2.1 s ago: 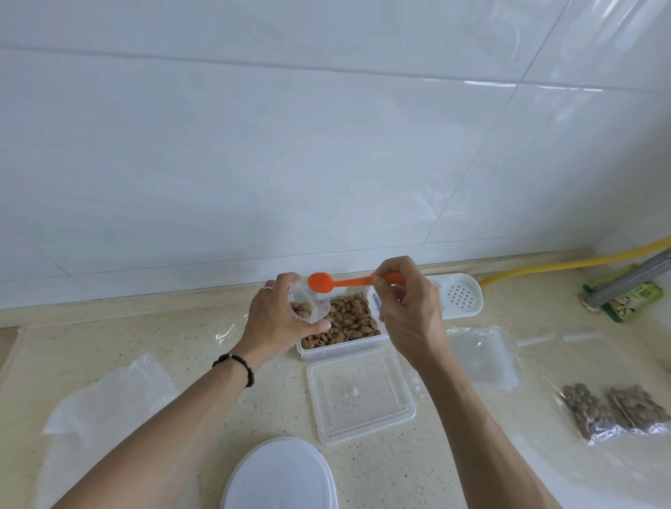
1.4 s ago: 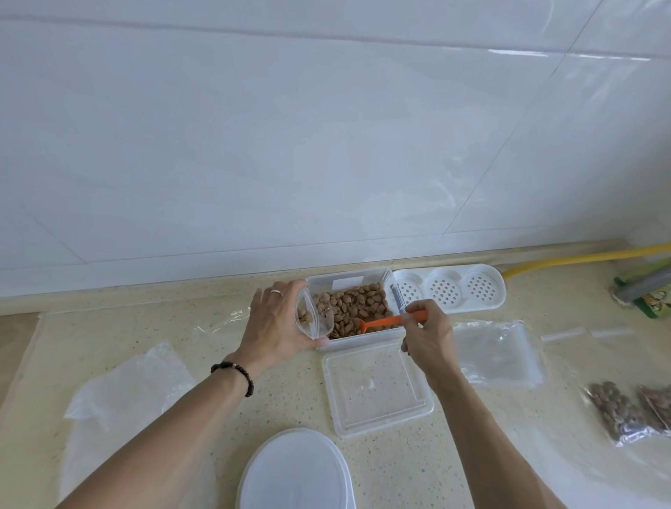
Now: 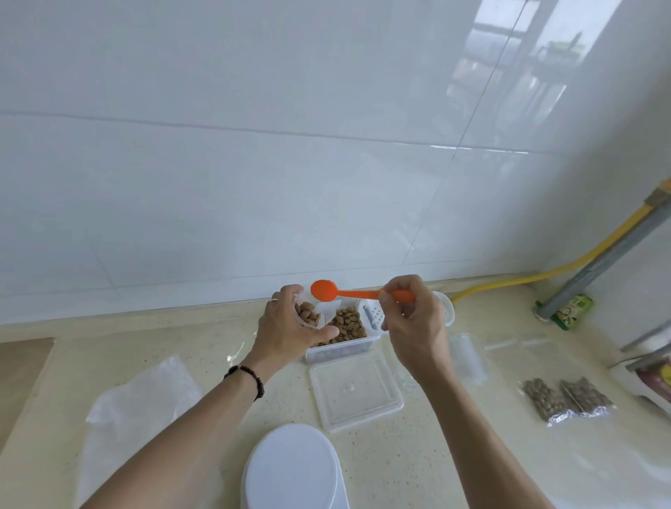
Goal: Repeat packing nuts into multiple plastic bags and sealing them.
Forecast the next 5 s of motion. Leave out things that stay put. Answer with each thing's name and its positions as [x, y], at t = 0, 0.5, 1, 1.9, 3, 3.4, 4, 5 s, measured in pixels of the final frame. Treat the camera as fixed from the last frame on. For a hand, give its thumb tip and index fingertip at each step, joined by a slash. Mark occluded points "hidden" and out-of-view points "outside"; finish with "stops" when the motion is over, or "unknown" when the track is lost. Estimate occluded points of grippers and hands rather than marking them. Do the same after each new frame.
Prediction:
orange plastic spoon: [362, 294] [435, 473] outside stops
clear zip bag for nuts: [308, 313] [347, 405] [352, 442] [338, 434] [303, 471] [296, 475] [296, 475] [332, 479]
left hand: [341, 330]/[304, 288] [377, 446]/[351, 370] [383, 501]/[360, 399] [340, 411]/[338, 389] [292, 431]/[286, 426] [259, 498]/[251, 455] outside [371, 438]/[362, 398]
right hand: [384, 293]/[385, 295] [456, 500]/[459, 497] outside [399, 398]/[386, 404] [372, 446]/[374, 446] [358, 465]/[379, 431] outside/[347, 483] [388, 494]/[393, 488]

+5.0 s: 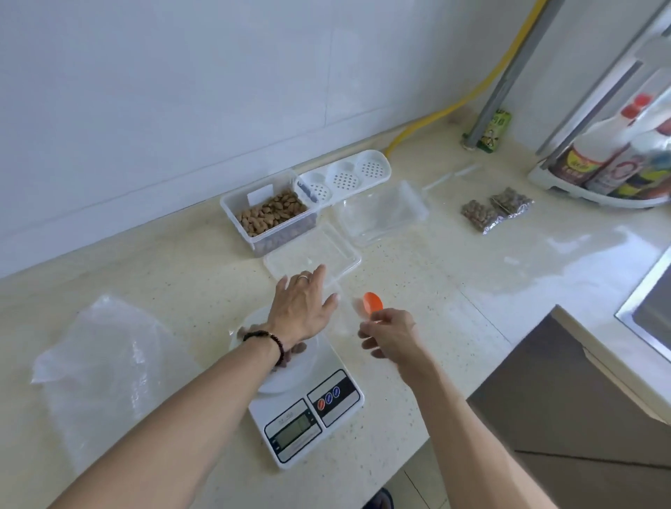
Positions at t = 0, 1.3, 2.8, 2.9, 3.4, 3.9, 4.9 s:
clear zip bag for nuts: [315, 336] [284, 263] [407, 188] [423, 187] [475, 198] [474, 205] [474, 205]
left hand: [337, 291]/[320, 263] [283, 187]/[286, 206] [390, 129]/[390, 134] [401, 140]/[404, 144] [454, 170]/[450, 177] [451, 171]/[433, 168] [360, 201]/[369, 185]
right hand: [363, 325]/[367, 320] [328, 199]/[326, 210] [428, 224]/[422, 217] [445, 216]/[446, 212] [495, 201]/[508, 206] [488, 195]/[498, 191] [422, 197]/[422, 190]

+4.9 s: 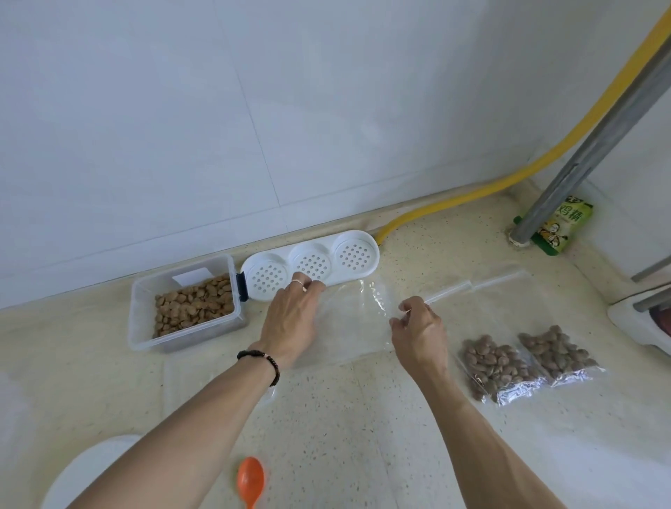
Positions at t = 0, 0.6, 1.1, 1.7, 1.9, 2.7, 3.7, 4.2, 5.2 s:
orange plastic spoon: [251, 491] [251, 491] [251, 491] [251, 491] [251, 491] [251, 491] outside outside [179, 382]
clear zip bag for nuts: [351, 320] [257, 354] [121, 478] [124, 480] [124, 480] [124, 480] [124, 480] [124, 480] [106, 454]
left hand: [299, 311]/[320, 289] [202, 326]/[194, 328] [60, 458]/[41, 468] outside/[4, 503] outside outside outside outside/[158, 457] [61, 430]/[62, 453]
right hand: [395, 319]/[402, 306] [317, 332]/[311, 338] [156, 491]/[180, 460] outside/[180, 506] outside outside outside outside [108, 459]/[110, 452]

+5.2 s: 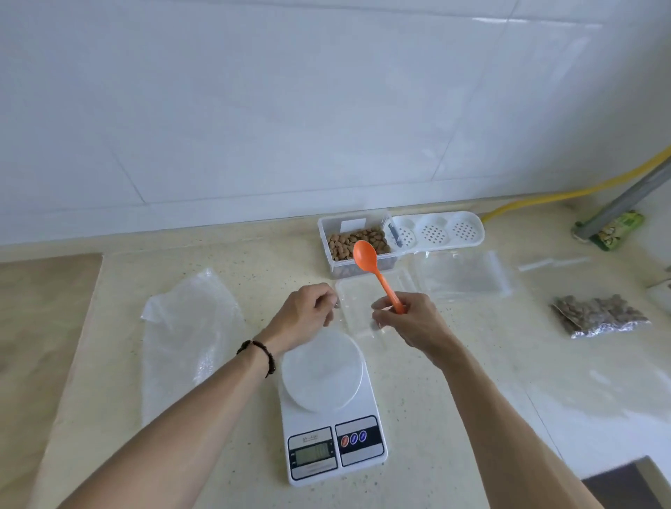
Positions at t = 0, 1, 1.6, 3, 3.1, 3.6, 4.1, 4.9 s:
orange plastic spoon: [385, 285] [385, 228] [389, 222] [385, 247] [378, 254] [380, 254] [388, 239] [377, 209]
clear zip bag for nuts: [346, 323] [352, 268] [348, 238] [323, 248] [318, 247] [314, 238] [334, 231] [349, 206]
left hand: [329, 298]/[333, 312] [362, 319]/[338, 232] [349, 269]/[331, 212] [333, 264]/[316, 219] [329, 264]/[312, 220] [324, 251]/[307, 208] [342, 247]/[328, 203] [357, 227]/[341, 179]
right hand: [378, 315]/[376, 312] [369, 263]/[364, 257] [369, 228]/[382, 247] [400, 225]/[399, 220] [393, 234]/[392, 230] [406, 236]/[407, 232] [421, 218]/[422, 215] [400, 179]/[399, 178]

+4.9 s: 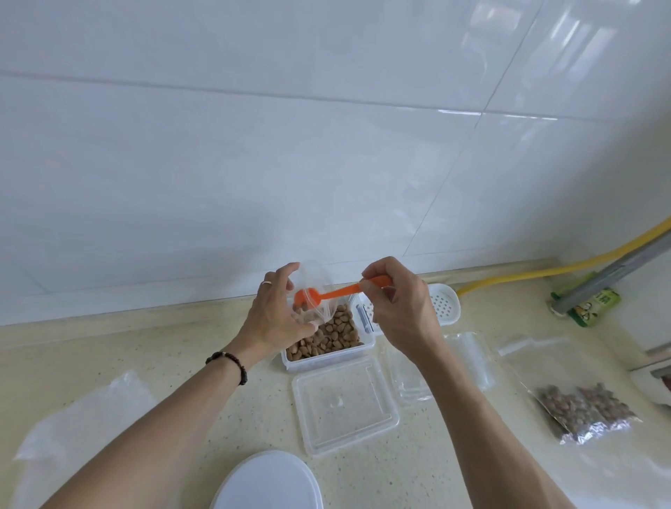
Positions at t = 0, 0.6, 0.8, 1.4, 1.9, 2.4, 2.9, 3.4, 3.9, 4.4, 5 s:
orange plastic spoon: [344, 291] [373, 286] [365, 325] [345, 336] [372, 301] [337, 303] [370, 310] [330, 334] [361, 326] [330, 308] [363, 325]
clear zip bag for nuts: [309, 294] [289, 314] [277, 319] [278, 324] [298, 317] [303, 312] [293, 322] [279, 332] [290, 325] [298, 318] [292, 325]
left hand: [317, 325]/[299, 265] [291, 330]/[271, 277] [270, 340]/[263, 287] [271, 344]/[266, 291] [290, 331]/[289, 288] [303, 331]/[290, 278] [288, 339]/[278, 286] [271, 351]/[266, 295] [277, 342]/[275, 291] [292, 335]/[281, 283] [285, 342]/[272, 296]
right hand: [365, 282]/[365, 281] [400, 285]/[402, 284] [385, 320]/[381, 320] [374, 331]/[371, 328] [406, 299]/[402, 296] [360, 294]/[358, 293] [396, 302]/[390, 302] [353, 330]/[346, 329] [391, 328]/[388, 321] [352, 299]/[348, 296] [385, 316]/[376, 317]

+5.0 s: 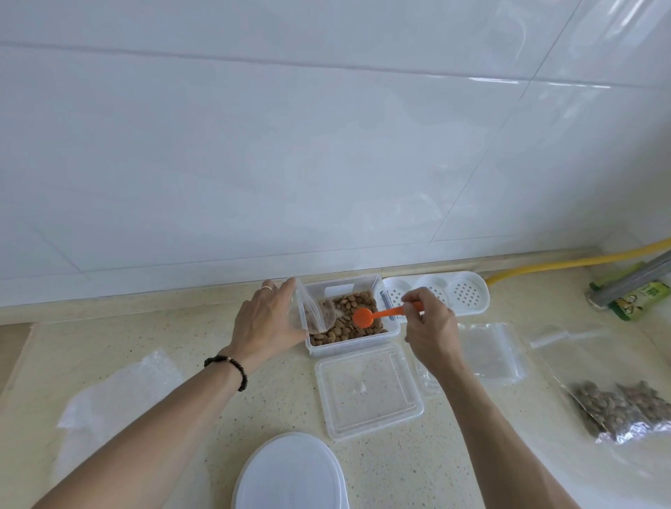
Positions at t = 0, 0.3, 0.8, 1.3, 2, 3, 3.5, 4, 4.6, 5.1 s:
orange plastic spoon: [388, 312] [367, 328] [379, 312] [351, 298] [444, 374] outside stops
clear zip bag for nuts: [315, 310] [309, 315] [309, 311] [319, 304] [330, 354] outside outside [297, 502] outside outside
left hand: [308, 327]/[295, 280] [302, 332]/[295, 280] [297, 325]/[294, 274] [317, 323]/[304, 271] [337, 393]/[318, 321] outside/[373, 459] [285, 473]/[292, 490] [289, 447]/[290, 447] outside/[228, 493] outside/[226, 493]
right hand: [411, 304]/[402, 304] [397, 319]/[389, 318] [412, 314]/[407, 310] [375, 287]/[370, 289] [486, 404]/[485, 399] outside [415, 495]/[393, 489] [379, 479]/[380, 485] outside/[349, 473] outside/[355, 483]

